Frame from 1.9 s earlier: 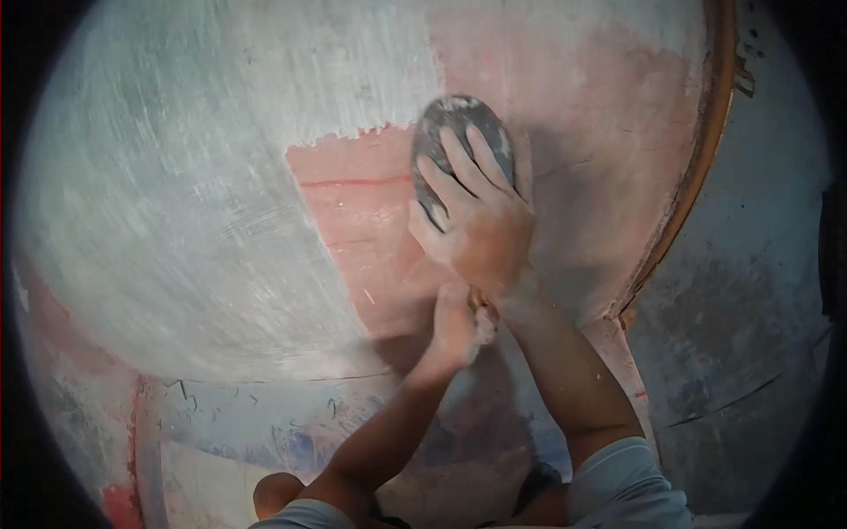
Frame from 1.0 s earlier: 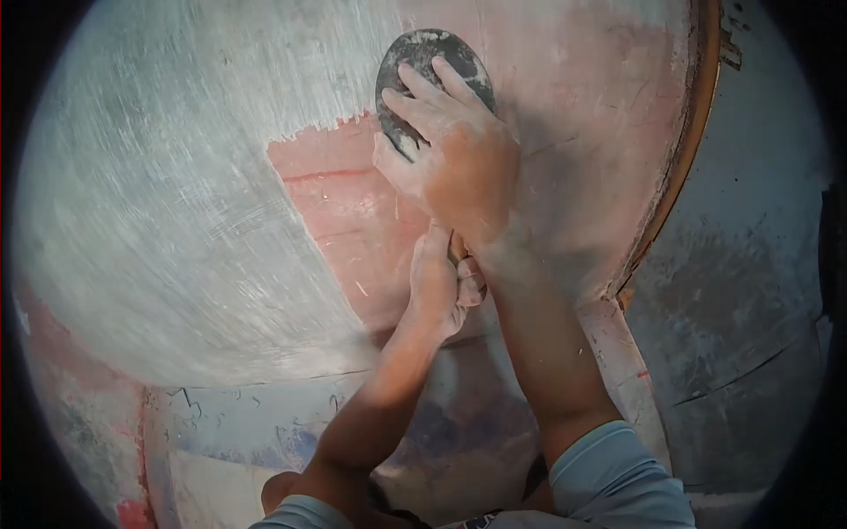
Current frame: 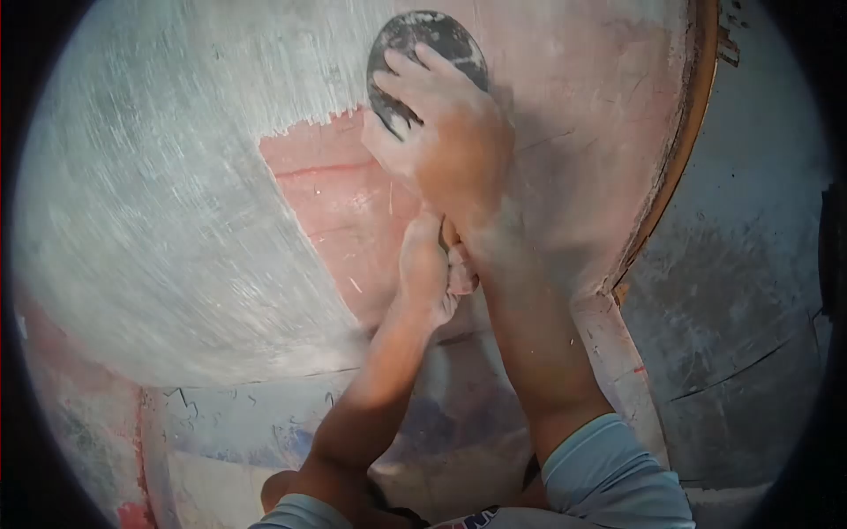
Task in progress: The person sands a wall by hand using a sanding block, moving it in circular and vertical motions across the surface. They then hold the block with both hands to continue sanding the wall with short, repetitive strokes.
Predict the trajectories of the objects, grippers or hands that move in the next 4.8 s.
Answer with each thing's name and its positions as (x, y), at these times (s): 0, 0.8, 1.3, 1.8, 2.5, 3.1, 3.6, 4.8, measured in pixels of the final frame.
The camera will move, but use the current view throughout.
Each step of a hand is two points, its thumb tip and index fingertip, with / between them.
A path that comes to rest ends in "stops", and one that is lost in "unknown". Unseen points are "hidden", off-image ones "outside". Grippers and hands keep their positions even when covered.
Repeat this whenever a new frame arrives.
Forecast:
dark oval sanding block with wooden handle: (426, 79) (419, 57) (415, 53) (417, 61) (425, 99) (431, 128) (433, 132) (452, 159)
left hand: (425, 193)/(458, 222) (418, 176)/(452, 203) (422, 174)/(451, 200) (422, 179)/(458, 210) (420, 212)/(443, 241) (432, 240)/(442, 262) (437, 240)/(451, 266) (458, 268)/(467, 290)
right hand: (377, 111)/(384, 78) (368, 96)/(375, 71) (367, 97)/(372, 65) (369, 99)/(372, 71) (375, 136)/(379, 104) (390, 167)/(389, 134) (395, 172)/(394, 137) (414, 201)/(408, 166)

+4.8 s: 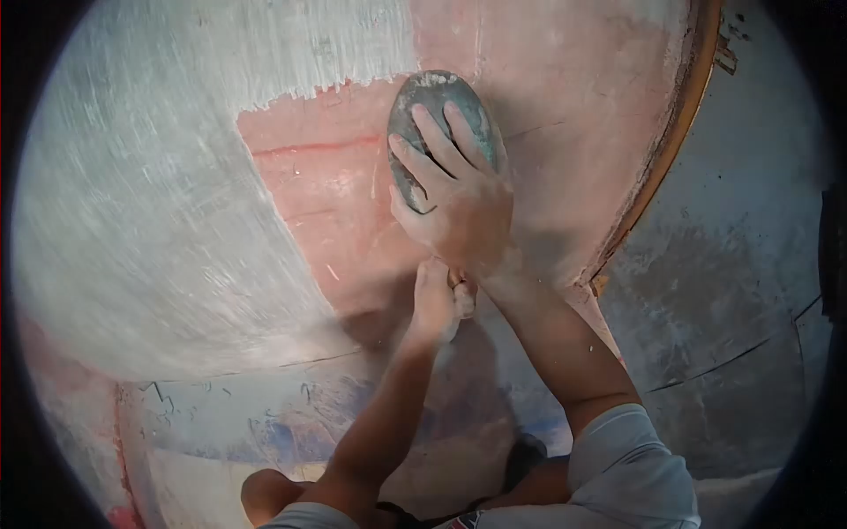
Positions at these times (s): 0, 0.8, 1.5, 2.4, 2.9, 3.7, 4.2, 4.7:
dark oval sanding block with wooden handle: (442, 142) (436, 99) (447, 141) (450, 116) (452, 95) (455, 59) (454, 66) (456, 58)
left hand: (442, 256)/(451, 278) (431, 220)/(442, 249) (447, 250)/(454, 282) (461, 245)/(465, 271) (444, 225)/(458, 243) (453, 184)/(458, 218) (465, 198)/(476, 217) (458, 184)/(476, 204)
right hand: (402, 183)/(398, 146) (398, 146)/(388, 98) (418, 182)/(401, 136) (419, 158)/(403, 109) (418, 139)/(406, 88) (424, 99)/(403, 46) (417, 114)/(396, 58) (418, 109)/(395, 46)

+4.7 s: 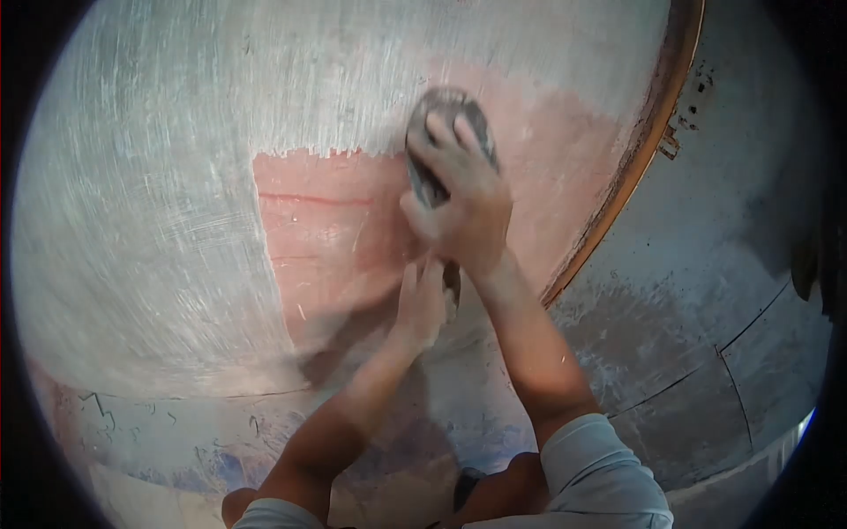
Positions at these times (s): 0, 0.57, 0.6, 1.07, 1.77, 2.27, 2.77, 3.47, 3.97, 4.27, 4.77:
dark oval sanding block with wooden handle: (451, 148) (461, 116) (462, 111) (457, 109) (442, 171) (442, 178) (433, 189) (450, 114) (447, 103) (436, 175) (437, 162)
left hand: (430, 248)/(441, 265) (443, 226)/(456, 251) (446, 216)/(458, 244) (441, 225)/(451, 248) (427, 264)/(441, 288) (429, 271)/(440, 284) (421, 274)/(427, 278) (433, 221)/(443, 254) (423, 226)/(436, 247) (408, 261)/(428, 281) (423, 261)/(435, 287)
right hand: (420, 190)/(416, 137) (426, 168)/(424, 116) (427, 157)/(426, 105) (424, 159)/(422, 105) (413, 209)/(409, 160) (418, 211)/(412, 163) (410, 218)/(403, 173) (418, 159)/(413, 109) (416, 147)/(414, 97) (406, 202)/(402, 162) (408, 187)/(403, 144)

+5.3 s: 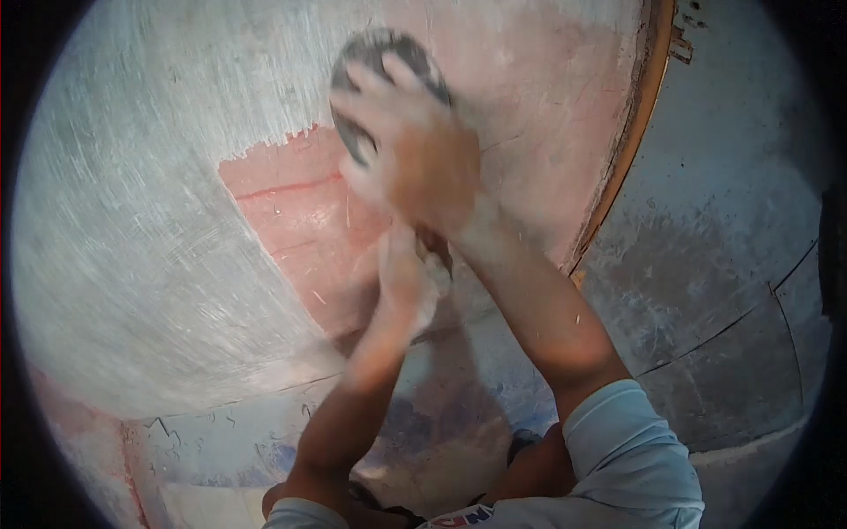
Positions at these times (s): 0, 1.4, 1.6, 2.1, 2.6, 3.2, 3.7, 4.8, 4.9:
dark oval sanding block with wooden handle: (390, 101) (437, 95) (556, 120) (591, 73) (592, 84) (444, 128) (428, 154) (424, 160) (419, 140)
left hand: (400, 213)/(424, 240) (414, 205)/(462, 218) (473, 228)/(469, 229) (385, 107)/(399, 55) (328, 100)/(307, 42) (388, 146)/(426, 130) (386, 129)/(414, 146) (454, 198)/(463, 161) (456, 186)/(463, 150)
right hand: (358, 143)/(343, 98) (446, 154)/(481, 106) (556, 155)/(584, 109) (610, 120)/(632, 73) (574, 128)/(619, 81) (436, 199)/(496, 107) (439, 253)/(464, 204) (456, 252)/(440, 243) (458, 244)/(440, 241)

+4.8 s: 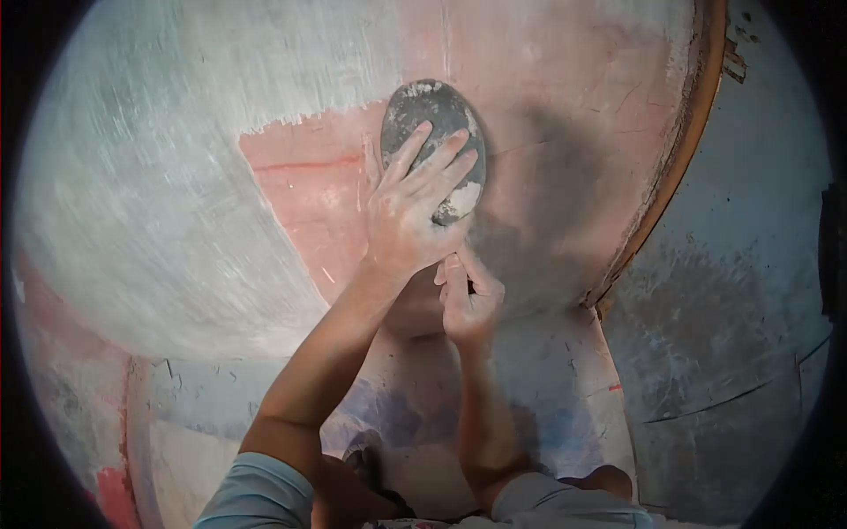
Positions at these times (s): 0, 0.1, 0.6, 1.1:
dark oval sanding block with wooden handle: (433, 152) (428, 131) (429, 143) (422, 153)
right hand: (456, 252)/(442, 240) (456, 244)/(441, 238) (454, 251)/(439, 260) (441, 253)/(427, 259)

